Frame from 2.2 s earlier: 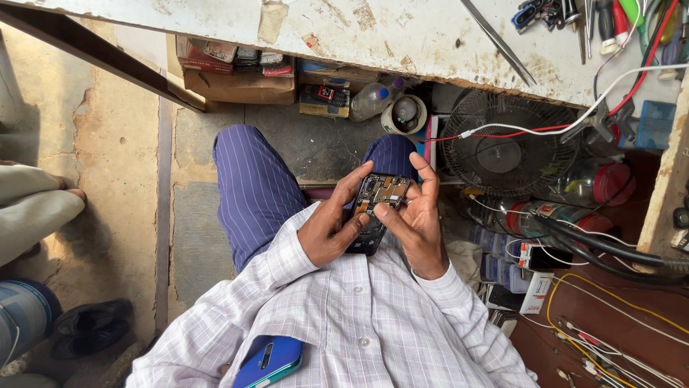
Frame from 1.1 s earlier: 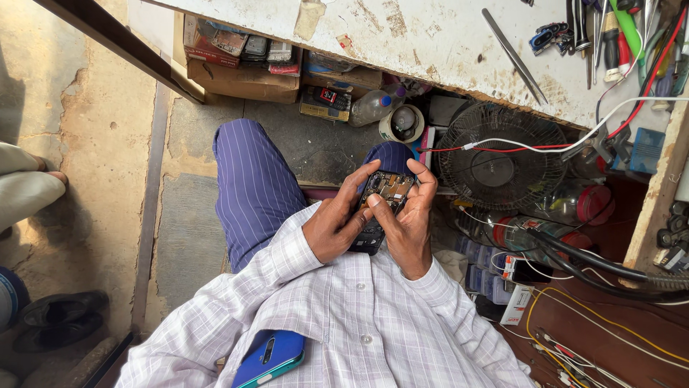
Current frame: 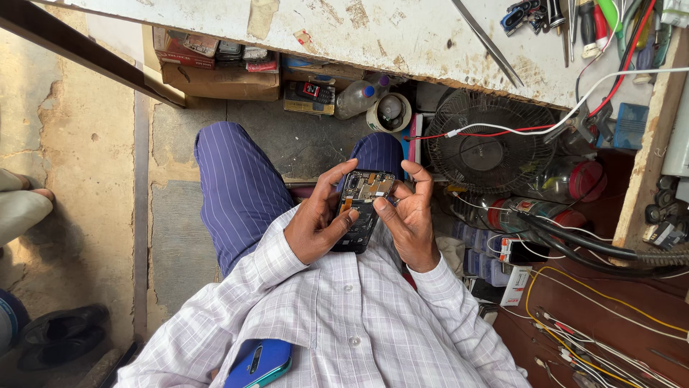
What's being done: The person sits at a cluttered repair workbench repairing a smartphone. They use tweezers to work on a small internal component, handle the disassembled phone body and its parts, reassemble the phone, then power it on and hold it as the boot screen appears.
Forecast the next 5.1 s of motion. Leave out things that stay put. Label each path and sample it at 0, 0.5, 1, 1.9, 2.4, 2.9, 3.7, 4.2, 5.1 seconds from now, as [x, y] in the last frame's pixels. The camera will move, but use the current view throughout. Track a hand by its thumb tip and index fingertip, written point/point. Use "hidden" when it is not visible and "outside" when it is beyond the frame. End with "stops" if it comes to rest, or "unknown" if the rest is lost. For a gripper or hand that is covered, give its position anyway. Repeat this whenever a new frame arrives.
black smartphone with open back: [361, 211] [360, 210] [359, 210] [355, 208] [350, 206] [351, 206] [354, 206] [352, 205] [346, 203]
left hand: [355, 214]/[352, 161] [355, 218]/[351, 161] [353, 215]/[348, 160] [352, 216]/[344, 158] [356, 200]/[341, 155] [354, 201]/[340, 155] [357, 204]/[343, 154] [357, 202]/[341, 152] [347, 202]/[333, 156]
right hand: [379, 200]/[404, 161] [375, 197]/[399, 164] [378, 199]/[398, 155] [369, 192]/[393, 157] [367, 190]/[390, 155] [372, 194]/[394, 151] [370, 188]/[396, 152] [374, 191]/[388, 153] [360, 185]/[375, 157]

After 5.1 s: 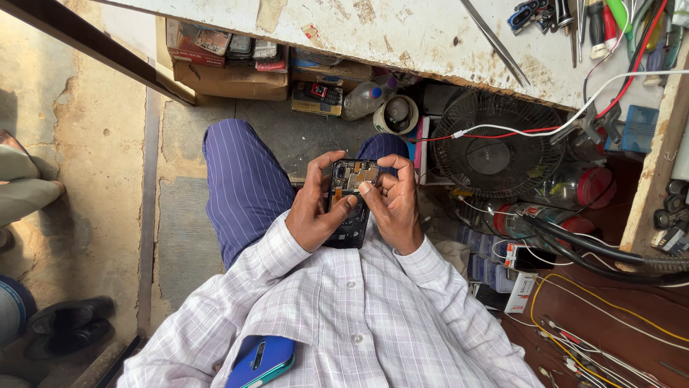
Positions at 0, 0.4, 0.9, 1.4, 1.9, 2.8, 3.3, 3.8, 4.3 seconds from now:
black smartphone with open back: [350, 203] [343, 197] [346, 186] [354, 181] [353, 182] [343, 165] [349, 158] [347, 178] [351, 185]
left hand: [351, 201]/[338, 155] [334, 184]/[324, 144] [335, 174]/[326, 131] [342, 178]/[338, 127] [342, 178]/[334, 127] [327, 151]/[306, 112] [315, 145]/[292, 101] [342, 162]/[318, 93] [363, 169]/[330, 95]
right hand: [364, 185]/[380, 157] [375, 187]/[386, 154] [375, 178]/[391, 142] [377, 166]/[400, 126] [367, 161]/[391, 123] [361, 182]/[396, 135] [349, 203]/[369, 154] [384, 188]/[347, 171] [383, 177]/[336, 180]

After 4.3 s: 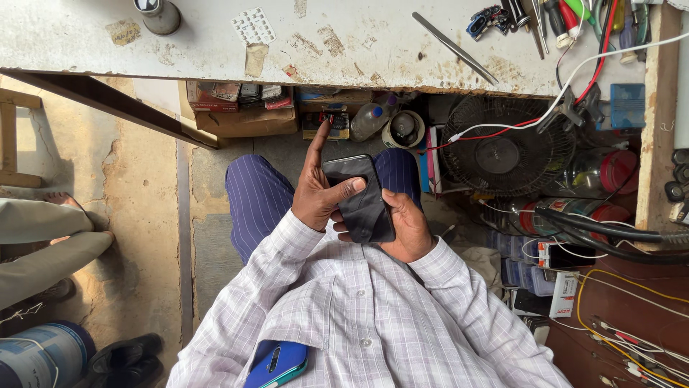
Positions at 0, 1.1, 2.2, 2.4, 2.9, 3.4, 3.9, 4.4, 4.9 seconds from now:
black smartphone with open back: [358, 199] [357, 202] outside outside outside outside outside outside outside
long metal tweezers: [454, 47] [454, 47] [454, 47] [454, 47] [454, 47] [454, 47] [454, 47] [454, 46] outside
left hand: [366, 183]/[328, 120] [363, 184]/[334, 132] outside outside outside outside outside outside outside
right hand: [388, 189]/[345, 197] [387, 188]/[342, 196] outside outside outside outside outside [458, 41]/[482, 15] outside

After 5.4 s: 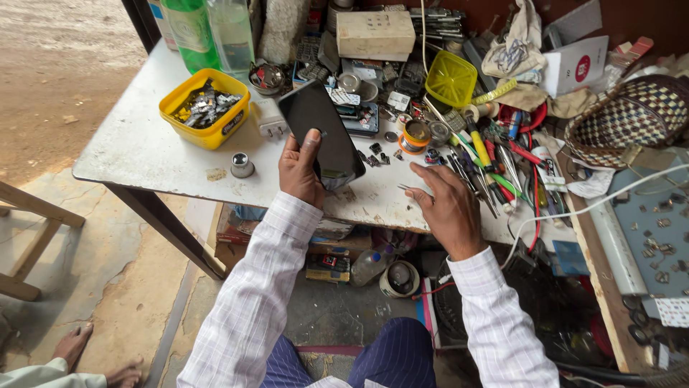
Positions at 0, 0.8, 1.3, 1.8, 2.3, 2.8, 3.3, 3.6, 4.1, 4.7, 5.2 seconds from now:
black smartphone with open back: [321, 136] [330, 134] [334, 139] [346, 138] [343, 140] [351, 144] [356, 142] [350, 142] [350, 141] [346, 143] [353, 139]
long metal tweezers: [422, 197] [438, 201] stops
left hand: [314, 133]/[311, 120] [322, 127]/[319, 110] [326, 138]/[326, 124] [318, 149]/[316, 131] [341, 138]/[339, 118] [345, 141]/[347, 123] [356, 154]/[346, 115] [353, 151]/[345, 117] [351, 150]/[341, 115] [349, 153]/[340, 120] [355, 150]/[346, 118]
right hand: [411, 186]/[415, 165] [338, 165]/[358, 121] [346, 169]/[360, 130] [362, 159]/[369, 133] [371, 150]/[361, 140] [377, 153]/[369, 144] [381, 152]/[375, 144] [365, 168]/[406, 129] [389, 159]/[408, 110] [346, 200]/[376, 132] [347, 198]/[380, 129]

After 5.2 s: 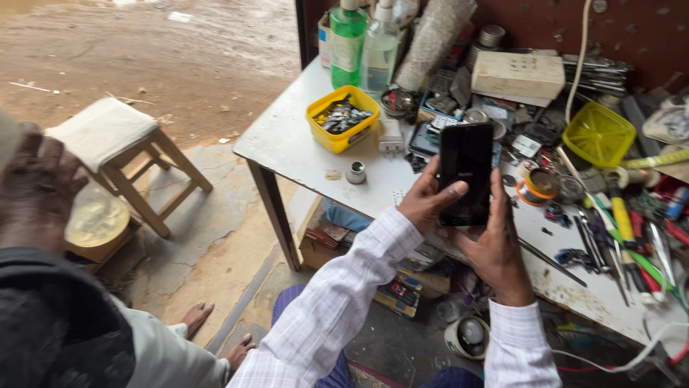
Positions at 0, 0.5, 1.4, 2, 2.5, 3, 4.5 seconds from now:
left hand: [463, 185]/[461, 152] [445, 161]/[470, 158] [438, 159]/[476, 170] [431, 162]/[473, 172] [427, 161]/[473, 174] [431, 164]/[467, 171] [433, 160]/[482, 173]
right hand: [442, 231]/[499, 170] [447, 226]/[499, 170] [471, 218]/[501, 172] [486, 211]/[495, 177] [483, 213]/[491, 181] [475, 218]/[491, 169] [514, 205]/[497, 182]

